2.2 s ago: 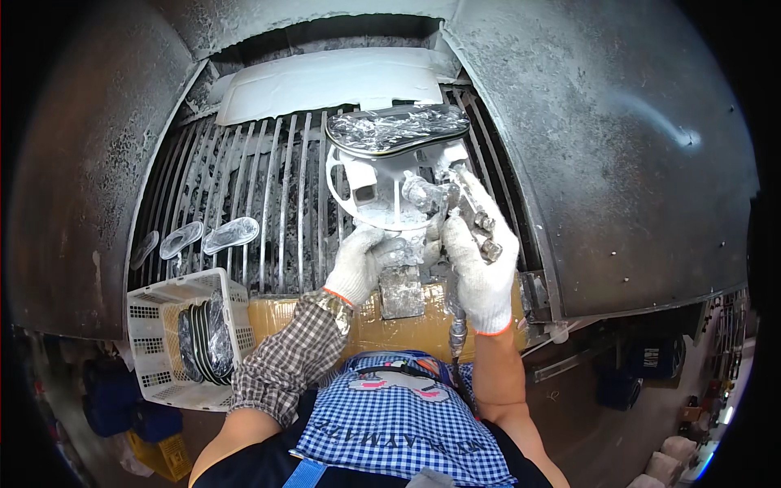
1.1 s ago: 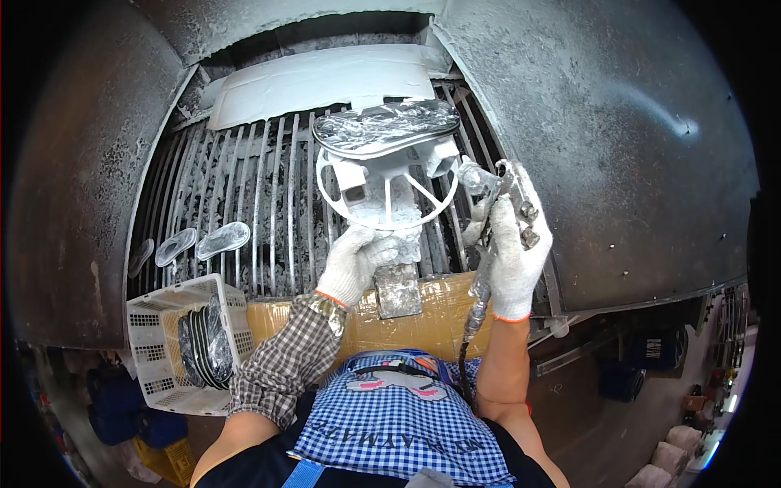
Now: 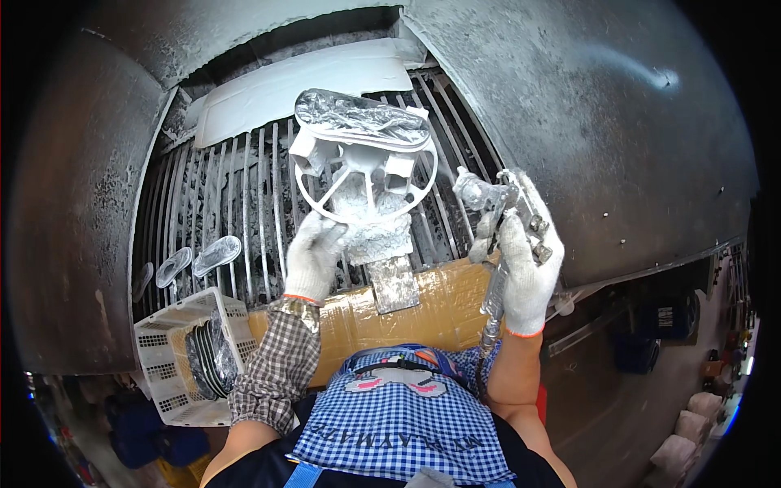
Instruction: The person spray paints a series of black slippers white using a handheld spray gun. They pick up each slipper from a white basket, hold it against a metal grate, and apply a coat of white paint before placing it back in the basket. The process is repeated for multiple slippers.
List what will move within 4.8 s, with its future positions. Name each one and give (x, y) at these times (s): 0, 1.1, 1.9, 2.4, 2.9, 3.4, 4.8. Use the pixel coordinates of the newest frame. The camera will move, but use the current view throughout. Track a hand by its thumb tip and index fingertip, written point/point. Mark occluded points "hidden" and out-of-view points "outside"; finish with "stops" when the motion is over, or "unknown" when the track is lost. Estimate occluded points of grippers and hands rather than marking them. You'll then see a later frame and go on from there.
metal spray gun: (503, 204) (472, 214) (447, 196) (476, 174) (436, 182) (480, 179) (516, 216)
left hand: (313, 223)/(325, 208) (281, 206)/(298, 197) (279, 197)/(292, 192) (318, 226)/(339, 213) (314, 223)/(335, 211) (298, 219)/(319, 207) (317, 223)/(335, 212)
right hand: (508, 210)/(515, 175) (471, 227)/(472, 185) (444, 208)/(443, 167) (466, 187)/(477, 154) (427, 198)/(440, 156) (467, 194)/(479, 155) (513, 230)/(520, 188)

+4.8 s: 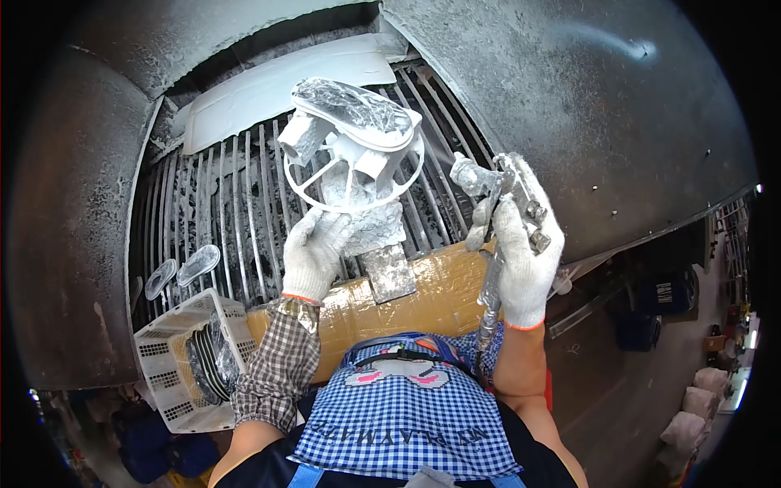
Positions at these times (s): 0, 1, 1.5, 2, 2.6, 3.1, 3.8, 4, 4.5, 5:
metal spray gun: (503, 190) (459, 184) (447, 167) (490, 150) (399, 216) (469, 229) (475, 263) (465, 263) (452, 269) (450, 266)
film-covered black slipper soles: (353, 113) (349, 116) (340, 118) (341, 116) (340, 112) (343, 113) (329, 109) (251, 143) (283, 261) (250, 250)
left hand: (307, 216)/(325, 205) (278, 217)/(291, 208) (301, 227)/(315, 220) (315, 225)/(333, 209) (295, 217)/(311, 203) (317, 212)/(321, 196) (345, 118)/(346, 116) (265, 154)/(267, 149) (284, 267)/(289, 262) (283, 259)/(288, 260)
right hand: (501, 203)/(505, 163) (459, 199)/(459, 159) (444, 174)/(447, 142) (487, 155)/(499, 125) (389, 248)/(389, 187) (464, 236)/(472, 207) (460, 276)/(469, 246) (454, 274)/(456, 256) (445, 275)/(444, 270) (443, 275)/(445, 266)

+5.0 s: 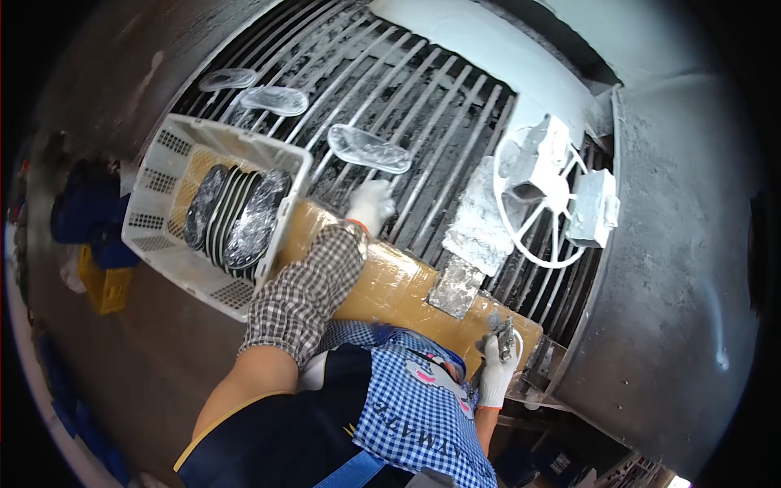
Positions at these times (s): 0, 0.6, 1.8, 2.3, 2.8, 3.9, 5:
metal spray gun: (504, 334) (500, 330) (506, 323) (503, 324) (500, 321) (496, 324) (492, 323)
stack of black slipper soles: (217, 211) (224, 204) (225, 209) (223, 209) (224, 207) (194, 202) (259, 199)
left hand: (381, 182)/(382, 185) (210, 190)/(204, 177) (222, 209)/(213, 198) (235, 218)/(218, 184) (227, 213)/(228, 186) (195, 208)/(199, 188) (253, 203)/(251, 174)
right hand: (494, 336)/(499, 329) (490, 331)/(493, 322) (495, 323)/(494, 317) (493, 325)/(496, 313) (491, 325)/(494, 312) (487, 329)/(488, 320) (483, 327)/(485, 318)

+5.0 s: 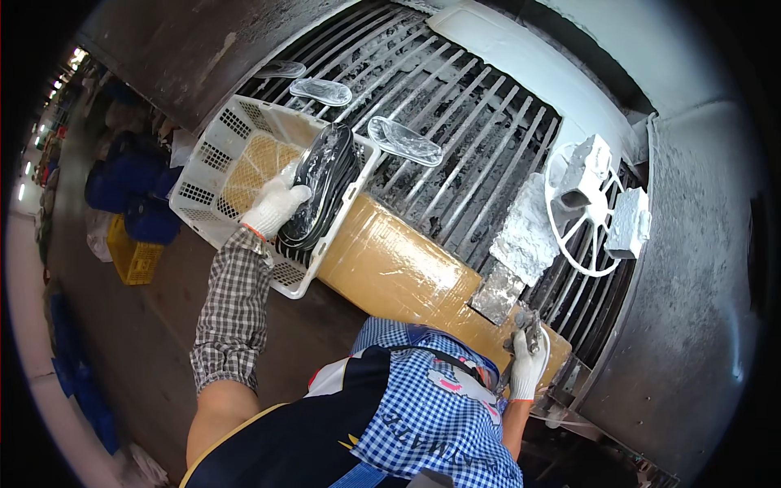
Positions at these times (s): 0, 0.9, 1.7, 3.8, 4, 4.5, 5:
metal spray gun: (530, 328) (531, 338) (533, 348) (549, 354) (566, 356) (554, 378) (554, 376)
film-covered black slipper soles: hidden (319, 176) (473, 274) (596, 340) (612, 342) (696, 246) (688, 225)
left hand: (307, 192)/(306, 166) (331, 128)/(299, 86) (451, 218)/(449, 209) (533, 300)/(559, 301) (540, 296)/(558, 284) (623, 136)/(610, 101) (627, 142)/(627, 127)
right hand: (521, 331)/(523, 323) (523, 338)/(524, 330) (523, 348)/(543, 334) (536, 360)/(568, 333) (556, 354)/(583, 337) (546, 375)/(565, 364) (545, 375)/(564, 361)

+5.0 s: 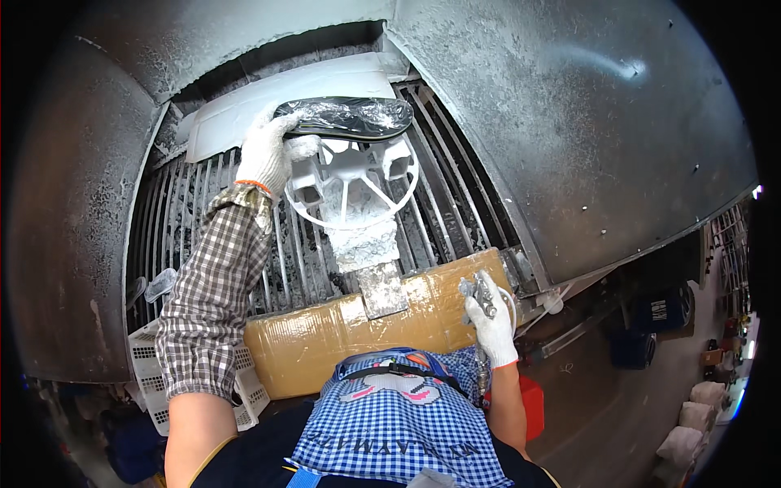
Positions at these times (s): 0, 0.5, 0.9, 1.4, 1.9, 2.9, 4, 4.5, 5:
metal spray gun: (481, 294) (482, 293) (481, 293) (457, 232) (408, 185) (469, 179) (493, 196) (480, 198) (464, 187)
film-covered black slipper soles: (343, 118) (335, 128) (337, 128) (333, 127) (333, 127) (341, 128) (352, 129) stops
left hand: (297, 119)/(296, 104) (289, 128)/(291, 126) (296, 131)/(290, 130) (302, 228)/(301, 223) (352, 229)/(361, 221) (321, 232)/(335, 224) (314, 226)/(326, 220) (305, 222)/(321, 214) (278, 215)/(294, 212)
right hand: (469, 303)/(480, 275) (470, 303)/(481, 276) (469, 301)/(478, 275) (451, 241)/(456, 201) (402, 204)/(411, 156) (461, 185)/(469, 155) (498, 203)/(494, 173) (487, 203)/(484, 173) (463, 198)/(465, 164)

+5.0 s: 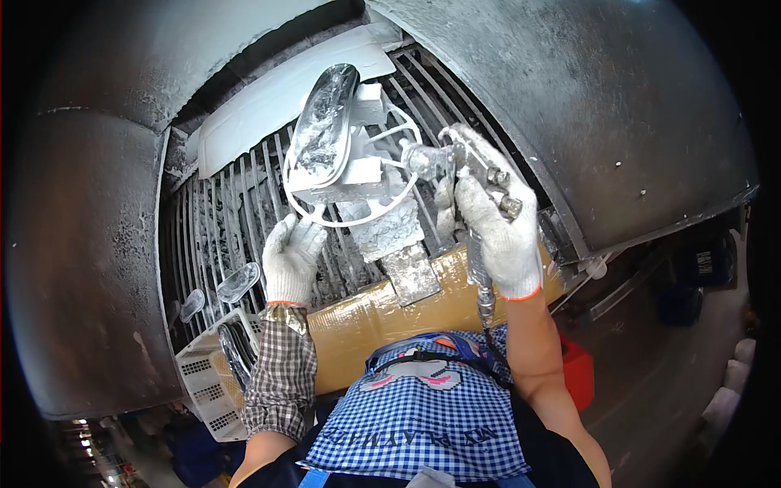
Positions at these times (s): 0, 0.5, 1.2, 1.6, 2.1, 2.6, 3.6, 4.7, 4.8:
metal spray gun: (456, 166) (460, 155) (475, 150) (464, 144) (396, 192) (462, 158) (494, 187) (421, 182) (421, 173)
left hand: (280, 224)/(297, 216) (263, 215)/(275, 210) (253, 198)/(264, 193) (303, 225)/(316, 219) (325, 230)/(341, 217) (312, 229)/(327, 217) (327, 227)/(345, 214) (255, 207)/(272, 202) (253, 200)/(270, 196)
right hand: (456, 181)/(455, 136) (453, 171)/(456, 127) (466, 163)/(470, 122) (455, 155)/(463, 116) (396, 207)/(394, 153) (454, 177)/(459, 133) (499, 208)/(496, 157) (420, 201)/(421, 152) (422, 189)/(423, 144)

